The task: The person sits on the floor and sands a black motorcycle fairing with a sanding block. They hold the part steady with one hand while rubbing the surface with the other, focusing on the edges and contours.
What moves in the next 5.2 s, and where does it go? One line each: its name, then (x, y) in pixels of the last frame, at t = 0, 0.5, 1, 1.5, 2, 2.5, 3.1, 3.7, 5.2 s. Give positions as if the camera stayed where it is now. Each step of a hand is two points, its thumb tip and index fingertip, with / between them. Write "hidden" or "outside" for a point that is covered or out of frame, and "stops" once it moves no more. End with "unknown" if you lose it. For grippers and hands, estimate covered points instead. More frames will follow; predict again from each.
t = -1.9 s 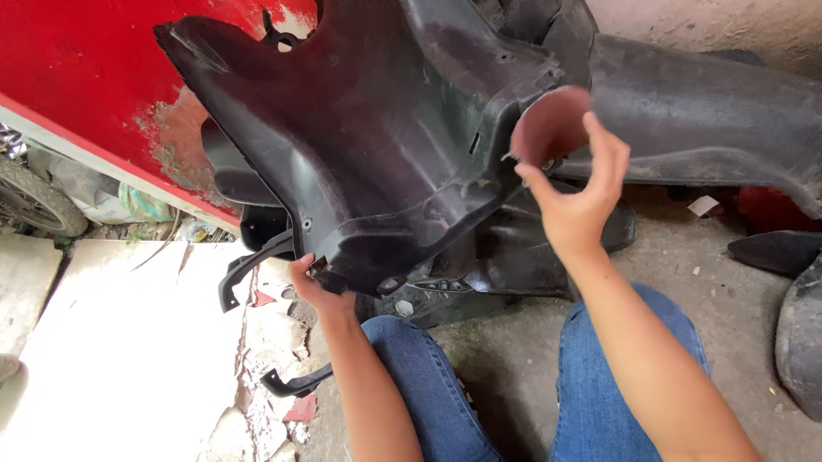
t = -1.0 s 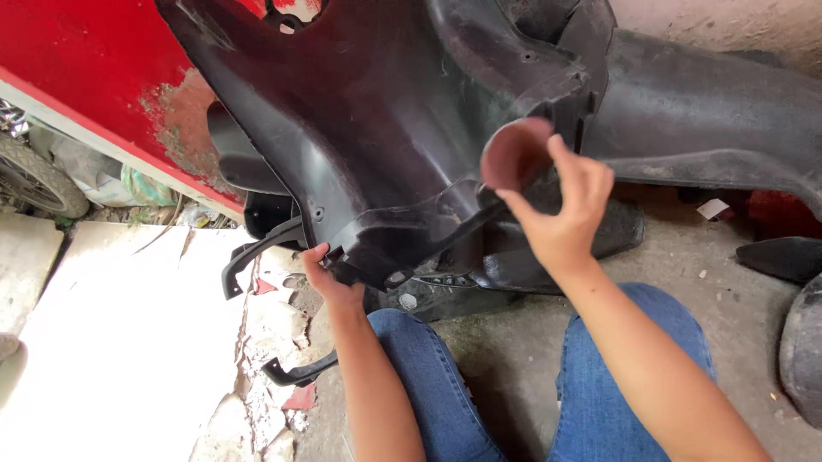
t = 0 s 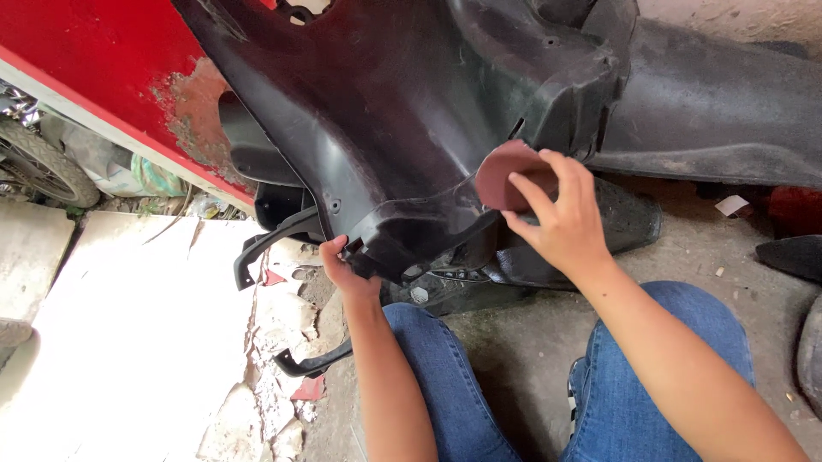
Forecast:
large black plastic motorcycle fairing: (408, 100) (405, 103) (407, 103) (406, 104) (406, 106) (410, 106) (407, 101) (407, 104) (378, 103)
reddish-brown sandpaper piece: (515, 176) (505, 183) (502, 174) (468, 197) (485, 176) (506, 152) (506, 172) (554, 104) (505, 122)
left hand: (339, 240)/(354, 212) (336, 242)/(349, 218) (341, 241)/(357, 220) (341, 243)/(357, 222) (344, 244)/(359, 221) (346, 243)/(362, 220) (343, 238)/(361, 219) (351, 242)/(363, 220) (362, 244)/(366, 222)
right hand: (512, 213)/(518, 177) (502, 217)/(506, 181) (485, 211)/(499, 181) (458, 224)/(474, 201) (471, 208)/(491, 188) (491, 190)/(505, 168) (499, 210)/(509, 180) (538, 155)/(556, 119) (499, 156)/(497, 120)

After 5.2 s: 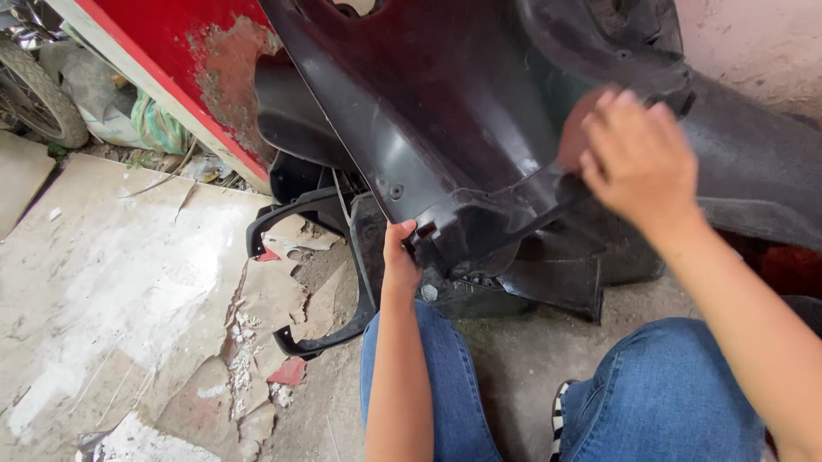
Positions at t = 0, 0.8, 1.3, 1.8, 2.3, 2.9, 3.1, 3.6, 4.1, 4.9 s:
reddish-brown sandpaper piece: (591, 131) (617, 141) (592, 138) (583, 157) (559, 171) (624, 134) (616, 134) (583, 163) (584, 150) (582, 155)
left hand: (405, 226)/(410, 206) (377, 190)/(395, 195) (397, 166)/(373, 160) (369, 158)/(368, 151) (360, 160)/(370, 150) (385, 163)/(374, 154) (385, 163)/(372, 153) (386, 159)/(374, 150) stops
right hand: (577, 161)/(583, 128) (611, 147)/(682, 106) (587, 147)/(628, 106) (581, 177)/(582, 165) (559, 193)/(560, 169) (631, 131)/(625, 128) (614, 132)/(616, 126) (586, 193)/(625, 155) (570, 183)/(650, 146) (578, 190)/(638, 154)

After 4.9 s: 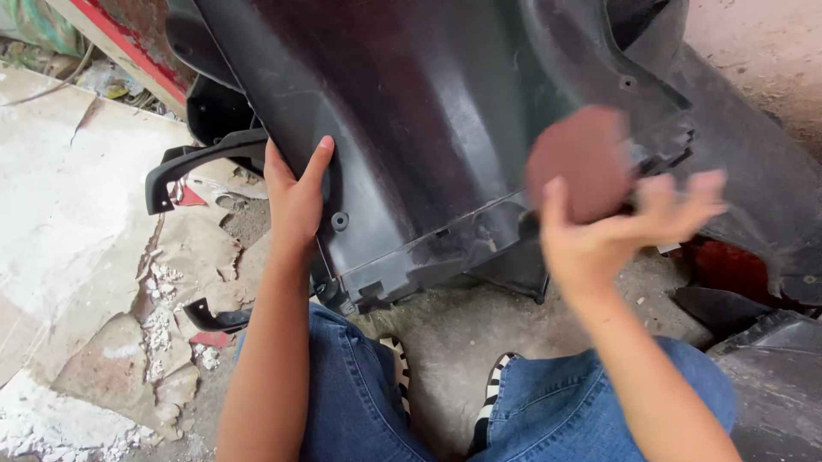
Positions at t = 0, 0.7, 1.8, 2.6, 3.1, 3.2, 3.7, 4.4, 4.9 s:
large black plastic motorcycle fairing: (414, 62) (412, 64) (413, 63) (424, 54) (432, 63) (431, 66) (441, 67) (435, 67) (432, 65)
reddish-brown sandpaper piece: (579, 164) (573, 164) (541, 183) (533, 196) (482, 232) (466, 246) (477, 242) (458, 245) (437, 257)
right hand: (564, 204)/(653, 184) (561, 192)/(635, 179) (523, 209)/(529, 187) (527, 244)/(524, 202) (468, 279)/(484, 220) (456, 296)/(478, 230) (470, 306)/(473, 228) (467, 265)/(468, 236) (446, 287)/(447, 251)

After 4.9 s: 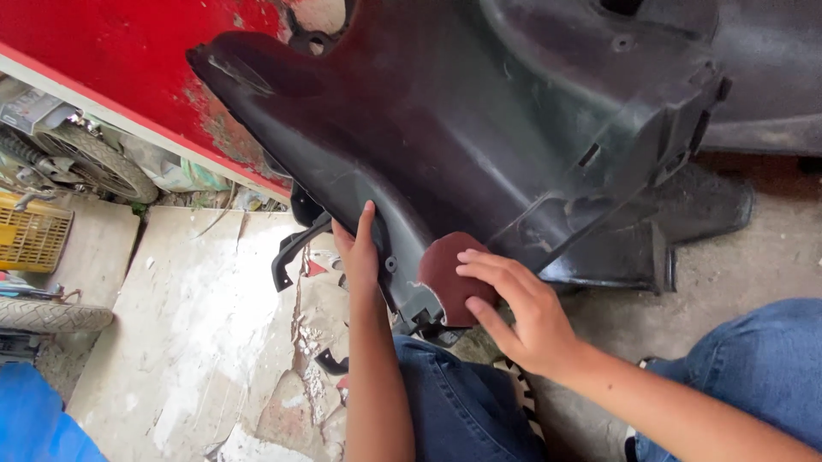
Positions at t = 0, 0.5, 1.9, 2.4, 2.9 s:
reddish-brown sandpaper piece: (457, 277) (492, 259) (472, 280) (478, 264) (499, 258)
right hand: (472, 303)/(466, 270) (509, 274)/(503, 246) (479, 309)/(486, 257) (488, 268)/(500, 218) (535, 225)/(530, 238)

